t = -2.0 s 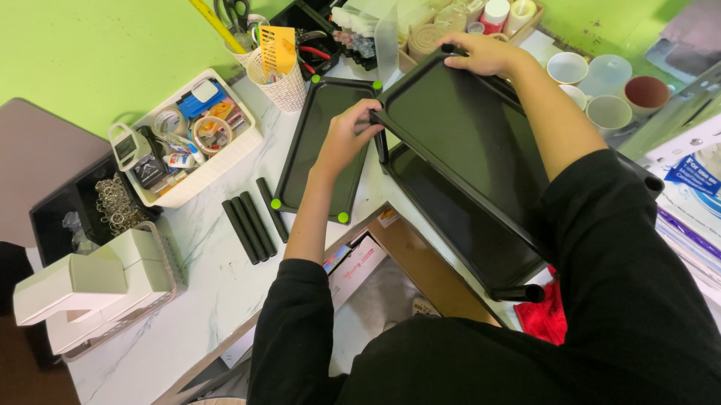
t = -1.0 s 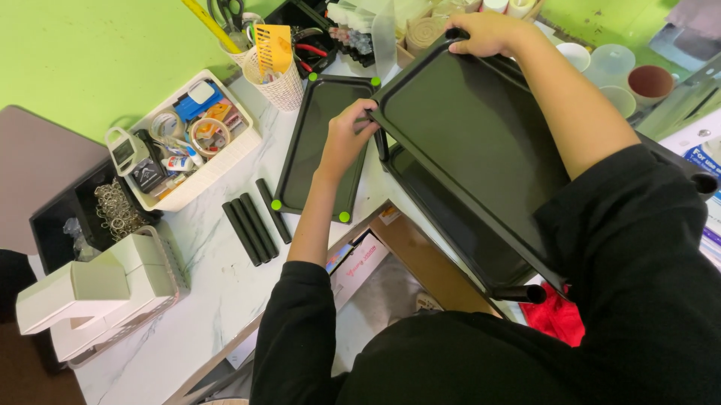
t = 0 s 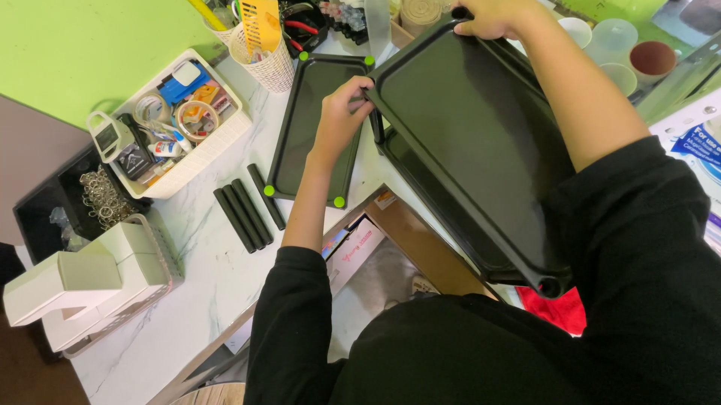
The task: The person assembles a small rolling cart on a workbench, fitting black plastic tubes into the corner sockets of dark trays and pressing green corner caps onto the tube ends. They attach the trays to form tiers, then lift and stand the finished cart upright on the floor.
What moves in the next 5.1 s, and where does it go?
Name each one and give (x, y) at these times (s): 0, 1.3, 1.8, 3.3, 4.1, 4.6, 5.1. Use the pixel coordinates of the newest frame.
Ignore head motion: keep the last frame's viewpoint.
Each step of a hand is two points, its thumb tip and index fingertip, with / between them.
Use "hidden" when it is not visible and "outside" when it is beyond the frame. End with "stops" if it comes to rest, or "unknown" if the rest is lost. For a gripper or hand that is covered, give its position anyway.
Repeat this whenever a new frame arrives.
large dark plastic tray: (501, 141) (493, 152) (488, 149) (598, 182) (612, 197) (595, 188) (598, 183)
left hand: (373, 104)/(370, 85) (374, 95)/(364, 75) (378, 91)/(363, 79) (585, 288)/(559, 253) (577, 271)/(555, 242) (569, 263)/(551, 231) (565, 256)/(563, 255)
right hand: (457, 34)/(455, 12) (443, 16)/(459, 23) (438, 4)/(459, 24) (669, 230)/(689, 178) (626, 301)/(628, 280) (565, 289)/(594, 264) (574, 265)/(610, 259)

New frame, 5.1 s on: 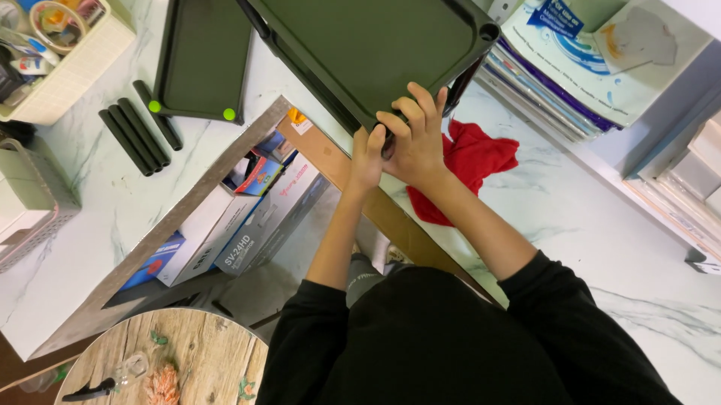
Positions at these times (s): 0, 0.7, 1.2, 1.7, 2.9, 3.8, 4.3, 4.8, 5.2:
large dark plastic tray: (372, 39) (349, 22) (344, 19) (341, 18) (393, 44) (402, 73) (399, 39) (404, 35) (407, 24)
left hand: (379, 128)/(391, 132) (381, 131)/(373, 104) (458, 95)/(453, 40) (464, 83)/(478, 17) outside outside outside outside outside
right hand: (374, 131)/(383, 113) (374, 144)/(381, 116) (484, 19)/(459, 21) (487, 21)/(474, 37) outside outside outside outside outside

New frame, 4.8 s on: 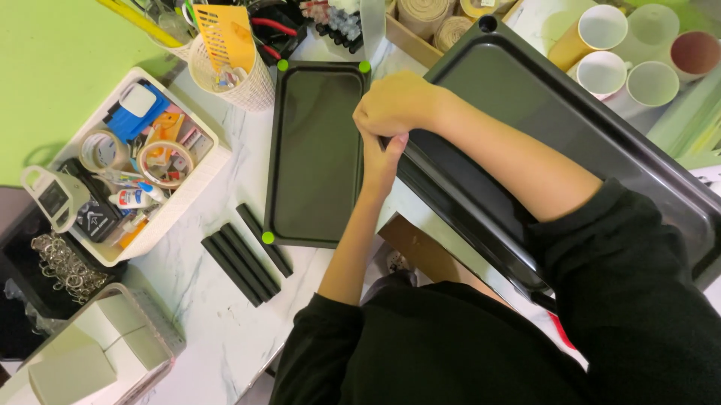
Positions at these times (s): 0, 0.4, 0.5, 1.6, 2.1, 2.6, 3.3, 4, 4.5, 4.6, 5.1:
large dark plastic tray: (552, 152) (547, 141) (550, 135) (546, 144) (562, 162) (573, 164) (591, 217) stops
black plastic tube: (264, 240) (264, 240) (264, 240) (264, 240) (264, 240) (264, 240) (278, 258) (277, 266) (361, 235) (372, 233) (515, 147)
black plastic tube: (251, 259) (251, 259) (251, 259) (251, 259) (251, 259) (251, 259) (251, 259) (266, 271) (349, 206) (355, 192) (346, 182)
black plastic tube: (241, 266) (241, 266) (241, 266) (241, 266) (241, 266) (241, 266) (247, 284) (255, 280) (334, 207) (346, 201) (346, 201)
black plastic tube: (231, 272) (231, 272) (231, 272) (231, 272) (231, 272) (231, 272) (236, 292) (246, 282) (328, 219) (339, 206) (333, 207)
left hand: (403, 133)/(372, 100) (405, 136)/(365, 102) (410, 138)/(367, 105) (399, 133)/(366, 107) (412, 137)/(379, 122) (404, 137)/(369, 120) (277, 277)/(230, 281) (269, 281)/(260, 271) (350, 224)/(323, 194) (357, 221)/(334, 192) (422, 202)/(415, 175)
right hand: (365, 117)/(380, 125) (358, 125)/(387, 133) (365, 125)/(370, 135) (362, 131)/(374, 131) (380, 145)/(379, 141) (380, 139)/(378, 141) (286, 274)/(285, 263) (280, 282)/(277, 266) (354, 250)/(366, 228) (368, 252)/(377, 226) (485, 173)/(518, 138)

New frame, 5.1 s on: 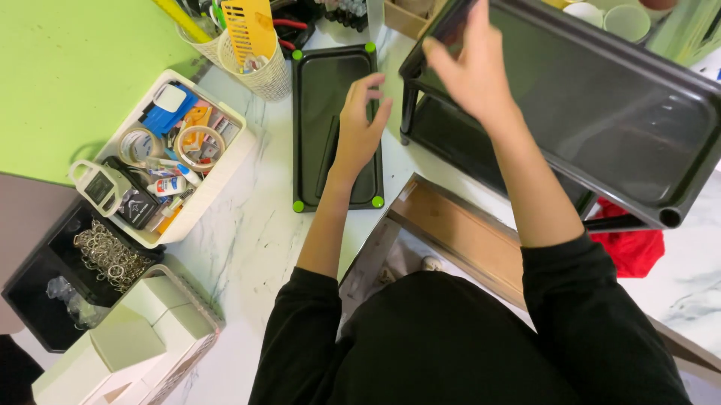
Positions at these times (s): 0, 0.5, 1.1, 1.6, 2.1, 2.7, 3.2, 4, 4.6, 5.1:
black plastic tube: (453, 23) outside outside outside outside outside outside hidden hidden outside
black plastic tube: (339, 132) (357, 104) stops
left hand: (390, 102)/(381, 77) (476, 10)/outside (456, 12)/outside (455, 11)/outside (455, 11)/outside (459, 4)/outside outside outside outside outside

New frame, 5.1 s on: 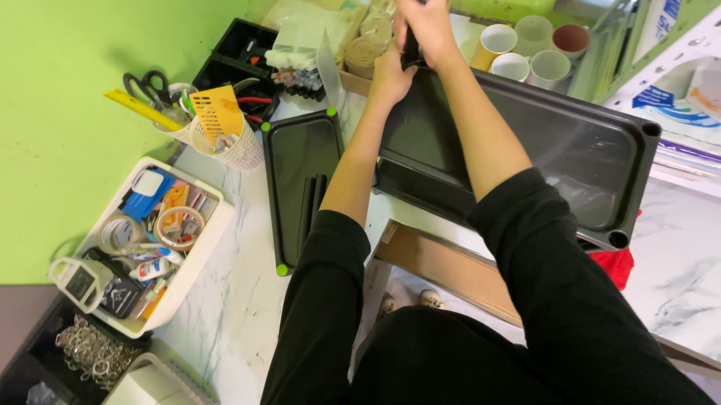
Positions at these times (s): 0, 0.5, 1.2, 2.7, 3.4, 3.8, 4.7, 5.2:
black plastic tube: (413, 28) (418, 2) (379, 58) stops
black plastic tube: (319, 202) (319, 202) (290, 149) (343, 124) (340, 106) (357, 113) (348, 105) (344, 110)
left hand: (415, 64)/(405, 38) (414, 55)/(406, 40) (312, 141)/(299, 124) (384, 147)/(365, 112) (386, 148)/(382, 124) (394, 162)/(389, 139) (392, 153)/(385, 123) (393, 152)/(385, 122)
right hand: (396, 3)/(408, 19) (404, 4)/(409, 20) (318, 163)/(307, 132) (355, 97)/(359, 102) (340, 122)/(370, 119) (348, 108)/(366, 129) (340, 84)/(357, 98) (337, 95)/(356, 99)

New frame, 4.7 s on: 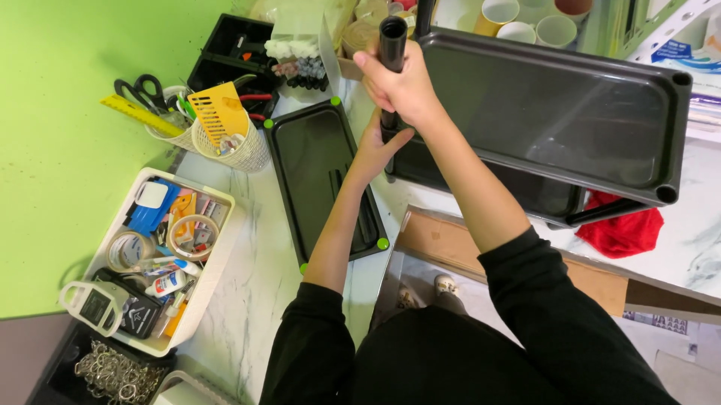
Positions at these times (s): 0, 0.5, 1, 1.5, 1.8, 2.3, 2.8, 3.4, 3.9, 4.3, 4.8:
black plastic tube: (391, 73) (387, 80) (388, 70) (388, 74) (390, 76) (394, 77) (394, 75) (400, 68) (393, 75) (371, 100) (371, 100)
black plastic tube: (365, 216) (365, 216) (365, 216) (365, 216) (365, 216) (365, 216) (365, 216) (365, 216) (365, 216) (365, 216) (344, 197)
black plastic tube: (338, 195) (338, 195) (338, 195) (338, 195) (338, 195) (338, 195) (338, 195) (338, 195) (338, 195) (338, 195) (311, 201)
left hand: (411, 135)/(399, 104) (412, 134)/(399, 103) (415, 137)/(402, 106) (416, 136)/(405, 110) (417, 137)/(407, 113) (417, 138)/(401, 106) (420, 137)/(410, 116) (415, 138)/(400, 98) (416, 133)/(392, 96) (375, 174)/(366, 153) (344, 215)/(322, 195)
right hand: (359, 60)/(378, 75) (358, 72)/(379, 76) (364, 71)/(389, 83) (364, 84)/(386, 85) (372, 95)/(401, 94) (377, 73)/(386, 89) (378, 100)/(400, 99) (386, 65)/(393, 81) (374, 69)/(382, 83) (382, 135)/(400, 116) (348, 228)/(348, 208)

